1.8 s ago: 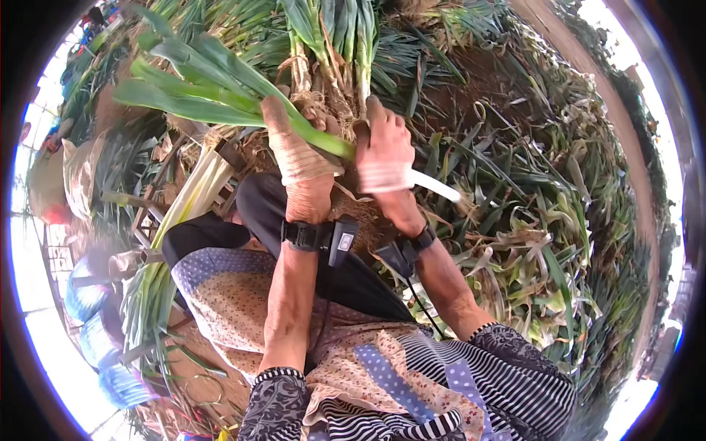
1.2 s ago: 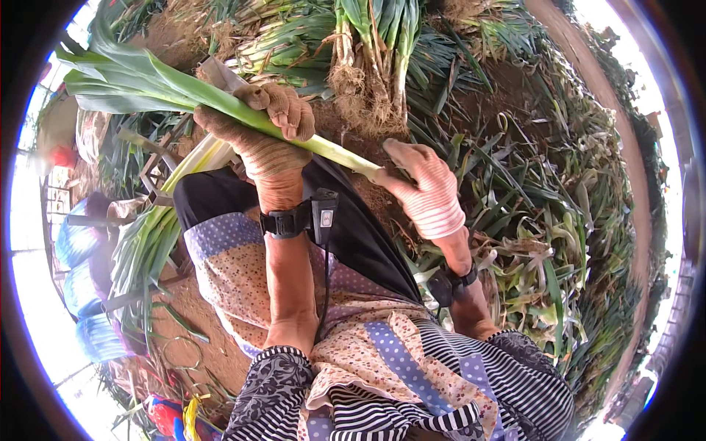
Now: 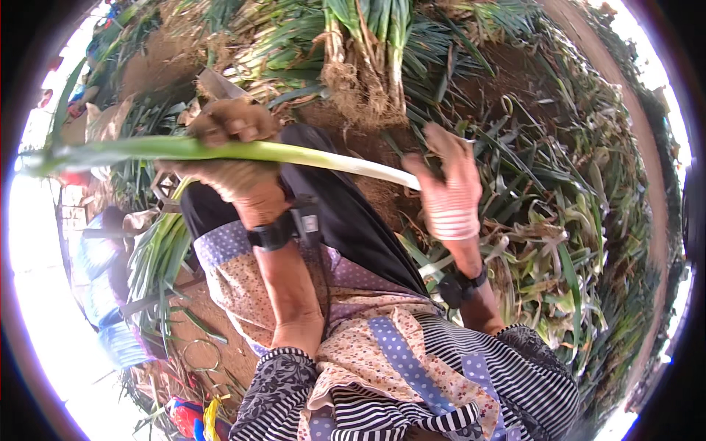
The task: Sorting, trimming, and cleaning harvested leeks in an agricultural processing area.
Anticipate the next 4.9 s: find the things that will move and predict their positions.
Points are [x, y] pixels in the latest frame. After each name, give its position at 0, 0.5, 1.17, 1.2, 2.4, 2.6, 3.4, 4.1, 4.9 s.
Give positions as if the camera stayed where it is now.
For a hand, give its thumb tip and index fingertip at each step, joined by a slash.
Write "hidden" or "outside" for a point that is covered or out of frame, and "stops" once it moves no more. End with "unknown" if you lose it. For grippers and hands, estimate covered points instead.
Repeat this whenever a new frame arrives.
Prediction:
slender leek with green leaves: [248, 150] [252, 128] [227, 164] [228, 169] [305, 120] [315, 127] [111, 177] [189, 194] hidden
thick leek with broad leaves: [396, 50] [396, 50] [396, 50] [396, 50] [396, 50] [396, 50] [396, 50] [396, 50] [377, 24]
left hand: [155, 181]/[218, 148] [194, 139]/[270, 125] [126, 177]/[156, 153] [129, 178]/[159, 155] [277, 95]/[306, 99] [270, 103]/[305, 105] [78, 192]/[91, 183] [161, 221]/[179, 222] [218, 64]/[239, 81]
right hand: [407, 161]/[433, 128] [372, 142]/[378, 126] [494, 232]/[497, 226] [494, 228]/[498, 222] [492, 192]/[497, 181] [430, 189]/[431, 170] [457, 193]/[467, 195] [453, 220]/[458, 218] [386, 121]/[394, 115]

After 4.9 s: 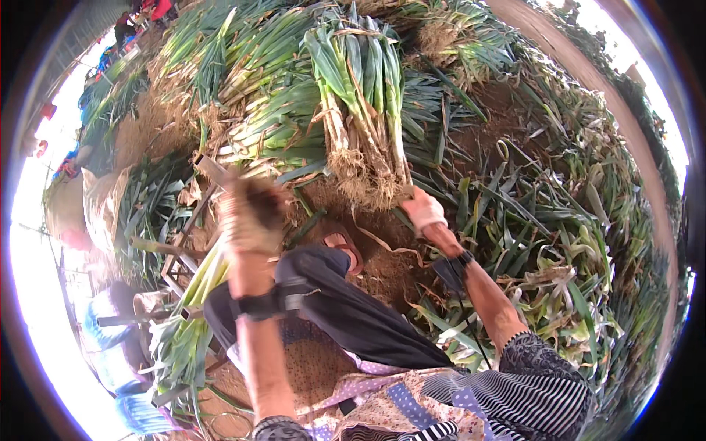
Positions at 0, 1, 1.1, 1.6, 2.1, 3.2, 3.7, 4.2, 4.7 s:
thick leek with broad leaves: [395, 123] [390, 166] [391, 180] [395, 190] [407, 198] [370, 185] [369, 200] [362, 184] [366, 171]
outer leek leaves with dry tips: hidden hidden hidden hidden hidden [460, 162] [454, 239] [473, 340] hidden
left hand: [227, 175]/[253, 194] [377, 154]/[379, 162] [386, 160]/[385, 167] [411, 192]/[399, 191] [365, 168]/[371, 181] [328, 153]/[347, 147] [310, 161]/[325, 152] [299, 156]/[328, 134] [343, 158]/[361, 146]
right hand: [399, 201]/[405, 191] [433, 267]/[449, 247] [433, 280]/[453, 258] [436, 278]/[447, 265] [452, 309]/[471, 283] [422, 188]/[414, 188] [489, 313]/[490, 303] [494, 273]/[499, 257] [370, 140]/[371, 116]

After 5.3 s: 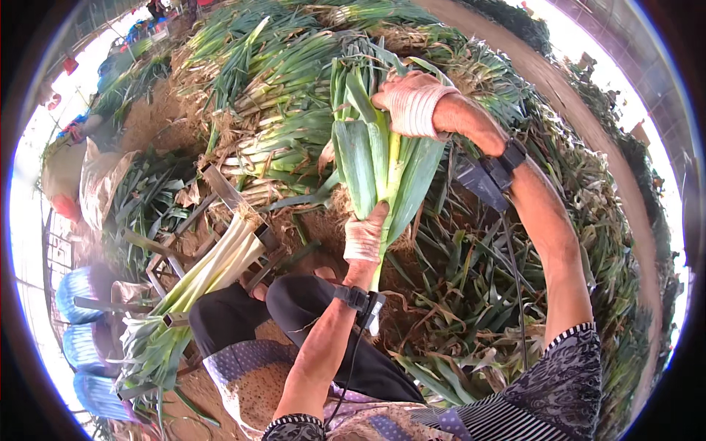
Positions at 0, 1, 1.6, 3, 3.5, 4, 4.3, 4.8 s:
thick leek with broad leaves: [384, 215] [357, 228] [358, 237] [367, 249] [348, 242] [340, 221] [315, 215] [330, 228]
left hand: [385, 203]/[380, 197] [327, 190]/[338, 191] [300, 195]/[337, 183] [301, 189]/[344, 206] [294, 183]/[323, 190] [315, 177]/[325, 187] [272, 176]/[290, 188] [286, 195]/[307, 202]
right hand: [399, 119]/[391, 108] [469, 292]/[472, 279] [385, 239]/[398, 213] [439, 350]/[442, 348] [438, 332]/[434, 323] [417, 319]/[417, 323] [468, 368]/[475, 356] [417, 301]/[429, 278]

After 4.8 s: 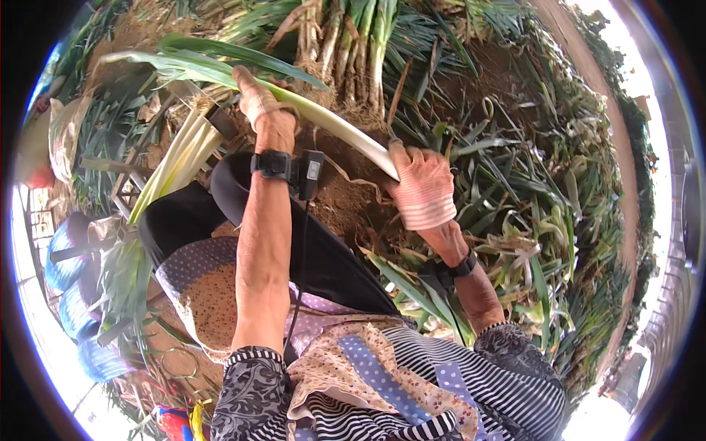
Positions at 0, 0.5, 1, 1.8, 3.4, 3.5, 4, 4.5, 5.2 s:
thick leek with broad leaves: [281, 97] [286, 87] [294, 91] [140, 157] hidden hidden hidden hidden hidden
long thin leek with narrow leaves: hidden hidden hidden hidden [303, 3] [303, 3] outside outside [382, 14]
left hand: [233, 70]/[259, 77] [260, 44]/[281, 55] [289, 61]/[297, 64] [123, 145]/[131, 130] [202, 98]/[203, 99] [269, 60]/[275, 64] [258, 73]/[265, 78] [315, 67]/[318, 76] [346, 58]/[355, 69]
right hand: [386, 182]/[400, 154] [428, 250]/[434, 244] [401, 202]/[425, 169] [425, 210]/[431, 201] [374, 184]/[375, 185] [366, 159]/[367, 160] [288, 65]/[308, 63] [369, 51]/[367, 46] [421, 223]/[408, 212]

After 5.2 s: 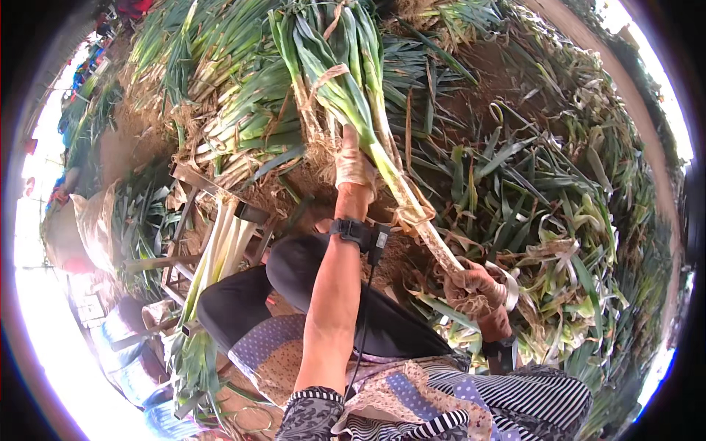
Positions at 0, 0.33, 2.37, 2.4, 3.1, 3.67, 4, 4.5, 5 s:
long thin leek with narrow leaves: [371, 143] [385, 144] [450, 224] [467, 245] [406, 225] [454, 265] [345, 214] [348, 211] [326, 197]
left hand: [353, 126]/[365, 129] [422, 214]/[421, 218] [398, 140]/[411, 148] [390, 137]/[404, 146] [283, 166]/[340, 149] [293, 155]/[350, 147] [275, 164]/[337, 181] [262, 157]/[324, 169] [225, 162]/[283, 161]
right hand: [460, 274]/[447, 264] [468, 232]/[471, 214] [480, 285]/[497, 264] [481, 273]/[497, 254] [369, 173]/[379, 179] [378, 176]/[391, 149] [377, 190]/[379, 180] [401, 234]/[400, 228] [483, 305]/[484, 303]

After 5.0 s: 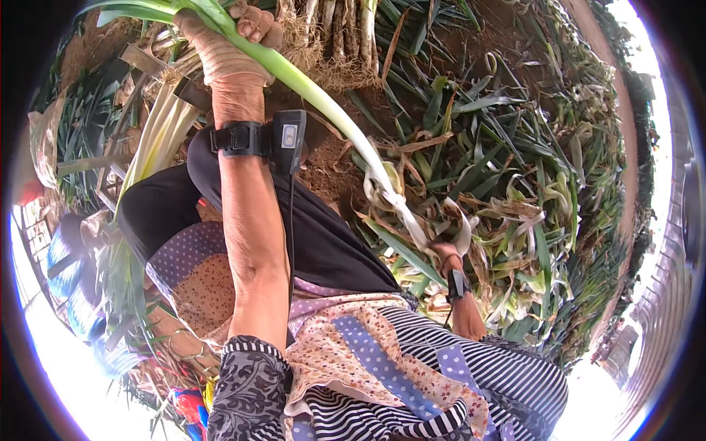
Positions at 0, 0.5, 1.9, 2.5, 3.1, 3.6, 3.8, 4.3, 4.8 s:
long thin leek with narrow leaves: [281, 68] [275, 69] [282, 91] [290, 70] [268, 77] [286, 78] [257, 84] [138, 170] [142, 225]
left hand: [172, 18]/[241, 17] [166, 33]/[209, 26] [175, 32]/[207, 32] [181, 36]/[210, 38] [180, 27]/[194, 41] [192, 27]/[203, 42] [164, 32]/[179, 44] unknown
right hand: [428, 245]/[429, 243] [407, 179]/[433, 151] [423, 254]/[423, 245] [449, 206]/[452, 188] [472, 234]/[480, 228] [432, 160]/[446, 148] [435, 173]/[433, 175] [359, 205]/[367, 186] [334, 211]/[341, 200]

